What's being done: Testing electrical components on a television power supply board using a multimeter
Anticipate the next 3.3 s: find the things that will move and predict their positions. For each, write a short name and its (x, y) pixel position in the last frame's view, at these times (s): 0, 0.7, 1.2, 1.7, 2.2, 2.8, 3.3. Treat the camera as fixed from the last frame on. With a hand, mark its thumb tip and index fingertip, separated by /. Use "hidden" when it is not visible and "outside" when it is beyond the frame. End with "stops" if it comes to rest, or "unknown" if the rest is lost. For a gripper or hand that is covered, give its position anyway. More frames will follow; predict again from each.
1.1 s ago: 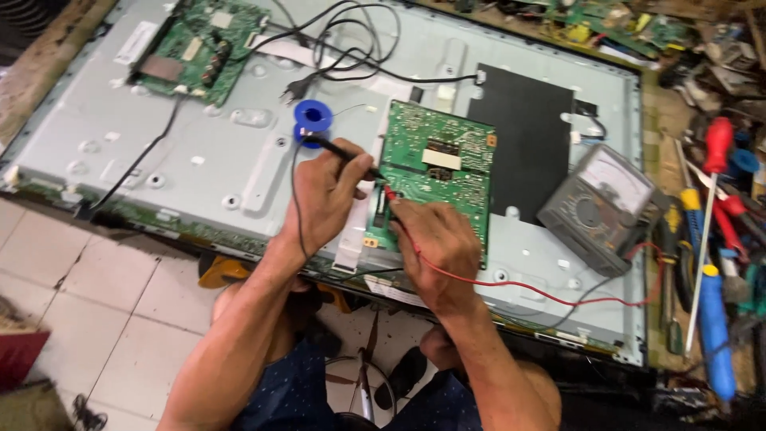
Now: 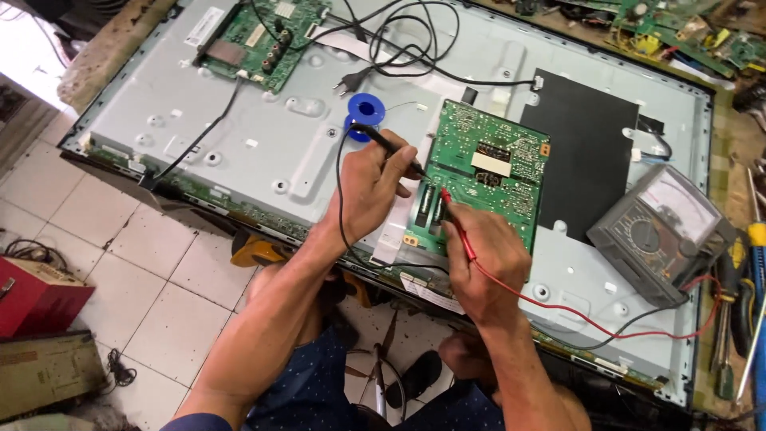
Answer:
green power supply board: (483, 183) (483, 183) (483, 183) (481, 187) (490, 165) (494, 158) (494, 153)
red multimeter probe: (458, 227) (453, 225) (570, 214) (566, 217) (584, 214) stops
black multimeter probe: (390, 147) (388, 146) (388, 146) (394, 157) (381, 163) (371, 157) (367, 157)
left hand: (412, 146)/(414, 161) (414, 145)/(414, 162) (413, 142)/(414, 157) (430, 185)/(421, 175) (421, 168)/(413, 166) (413, 156)/(411, 157) (408, 149)/(407, 153)
right hand: (443, 223)/(446, 209) (439, 222)/(444, 207) (532, 218)/(554, 196) (527, 225)/(550, 195) (532, 222)/(563, 196) (529, 219)/(565, 194) (528, 217)/(568, 191)

